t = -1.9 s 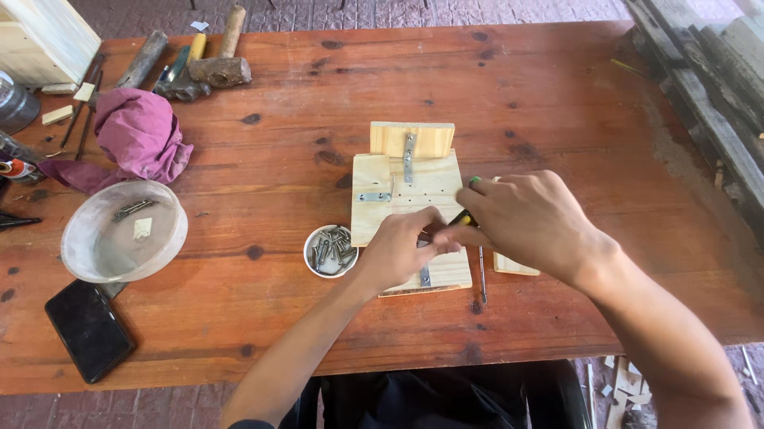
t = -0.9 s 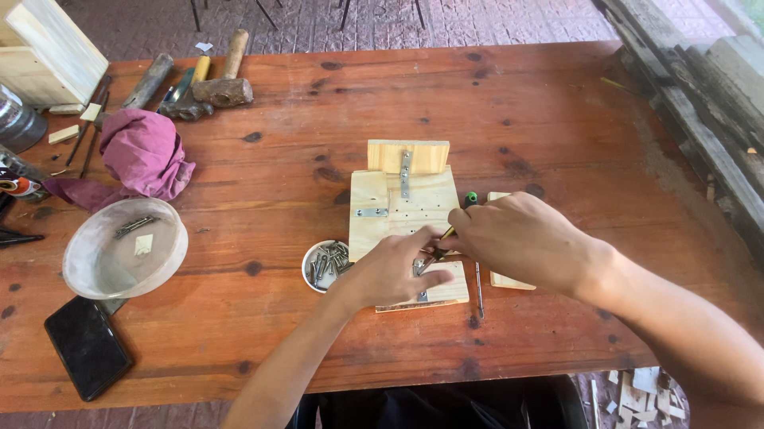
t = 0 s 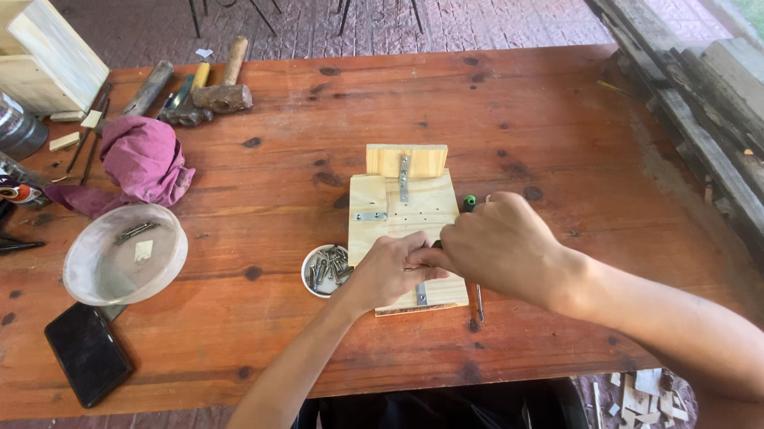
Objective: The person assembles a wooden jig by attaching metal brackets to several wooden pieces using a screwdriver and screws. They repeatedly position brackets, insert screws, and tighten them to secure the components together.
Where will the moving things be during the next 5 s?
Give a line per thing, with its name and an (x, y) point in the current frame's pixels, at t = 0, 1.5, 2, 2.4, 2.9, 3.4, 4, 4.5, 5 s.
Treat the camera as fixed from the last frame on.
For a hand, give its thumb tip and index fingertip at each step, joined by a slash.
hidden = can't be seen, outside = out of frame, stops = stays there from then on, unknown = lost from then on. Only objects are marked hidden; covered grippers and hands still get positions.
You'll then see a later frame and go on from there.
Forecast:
left hand: (441, 274)/(429, 264) (438, 269)/(432, 259) (432, 268)/(434, 270) (450, 278)/(440, 255) (446, 273)/(440, 264) (430, 267)/(432, 263) (424, 272)/(421, 274) (419, 268)/(405, 266) (422, 267)/(410, 256)
right hand: (446, 256)/(469, 254) (452, 268)/(459, 252) (483, 258)/(462, 260) (444, 269)/(438, 243) (450, 254)/(453, 249) (466, 259)/(460, 254) (442, 262)/(436, 259) (410, 253)/(424, 245) (413, 262)/(413, 239)

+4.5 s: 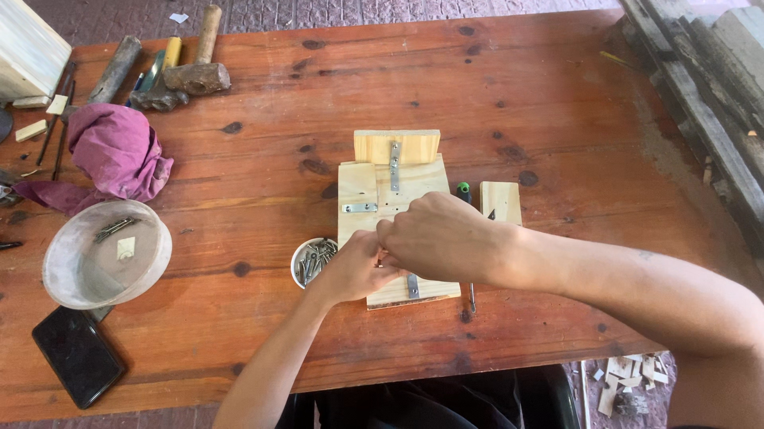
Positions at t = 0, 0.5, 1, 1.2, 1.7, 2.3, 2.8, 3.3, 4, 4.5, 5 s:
left hand: (408, 266)/(394, 265) (412, 263)/(399, 253) (412, 265)/(405, 256) (408, 264)/(397, 262) (413, 266)/(409, 254) (412, 265)/(410, 259) (422, 267)/(415, 260) (420, 263)/(413, 262) (418, 264)/(410, 257) (409, 267)/(402, 260) (418, 268)/(414, 258)
right hand: (399, 255)/(413, 245) (402, 262)/(402, 237) (432, 236)/(433, 250) (409, 250)/(421, 246) (401, 257)/(422, 239) (410, 257)/(428, 244) (407, 255)/(439, 246) (417, 258)/(432, 248) (428, 262)/(422, 243) (424, 259)/(415, 257) (420, 263)/(437, 252)

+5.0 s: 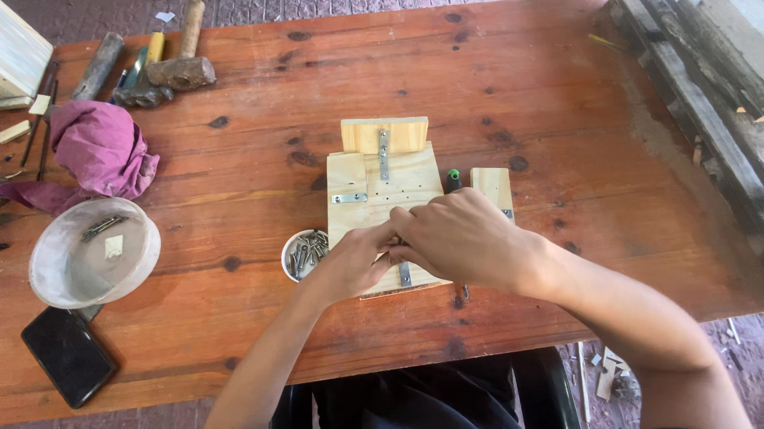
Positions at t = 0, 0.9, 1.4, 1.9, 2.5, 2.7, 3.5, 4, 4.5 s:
short wooden piece with metal bracket: (406, 274) (409, 267) (406, 268) (412, 283) (518, 249) (517, 243) (521, 241) (521, 226) (522, 225)
left hand: (408, 256)/(405, 246) (413, 296)/(392, 236) (405, 302)/(394, 241) (419, 316)/(406, 247) (431, 298)/(419, 241) (428, 296)/(421, 249) (425, 299)/(423, 263) (424, 298)/(422, 262) (402, 282)/(400, 250)
right hand: (410, 250)/(427, 238) (459, 249)/(464, 231) (449, 257)/(458, 236) (426, 322)/(427, 259) (532, 278)/(530, 228) (531, 268)/(527, 221) (501, 275)/(526, 223) (506, 261)/(525, 206) (492, 270)/(508, 246)

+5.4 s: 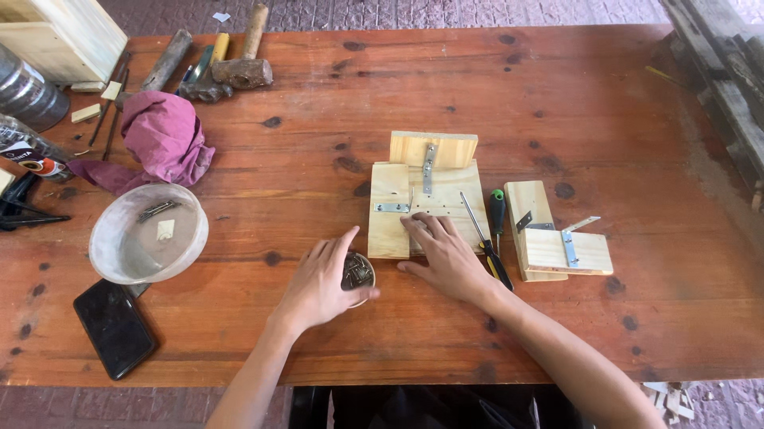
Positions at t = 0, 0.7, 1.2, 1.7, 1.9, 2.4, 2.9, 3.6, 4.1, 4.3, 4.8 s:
narrow wooden piece with metal bracket: (389, 210) (363, 201) (348, 198) stops
square wooden base board with holes: (432, 207) (427, 210) (428, 207) (430, 208) (430, 207) (434, 220) (439, 256) stops
wooden wall panel with metal bracket: (432, 150) (432, 150) (432, 150) (432, 150) (432, 150) (432, 150) (432, 150) (438, 200) stops
left hand: (380, 292)/(355, 231) (356, 247)/(341, 211) (340, 242)/(326, 206) (398, 267)/(396, 245) (433, 285)/(419, 248) (447, 306)/(425, 260) (453, 347)/(433, 291) (441, 288)/(428, 250) stops
right hand: (405, 268)/(405, 226) (378, 249)/(377, 214) (363, 241)/(362, 213) (426, 274)/(432, 240) (438, 274)/(446, 239) (450, 295)/(460, 251) (456, 336)/(465, 286) (445, 266)/(442, 244) (450, 268)/(444, 248) stops

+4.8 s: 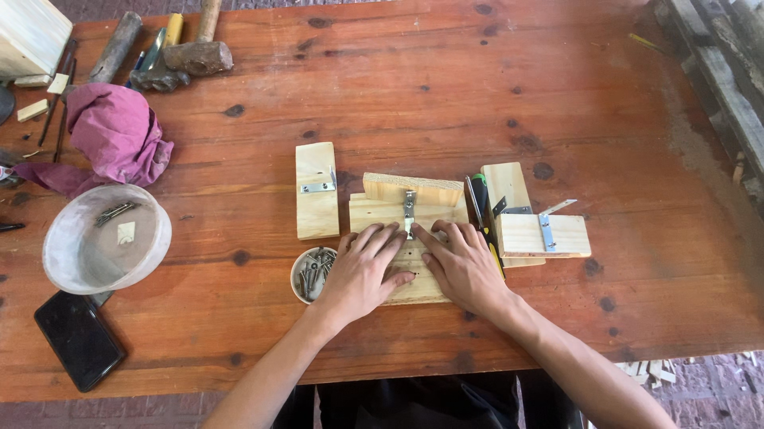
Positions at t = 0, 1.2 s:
left hand: (412, 281)/(402, 245) (371, 196)/(376, 177)

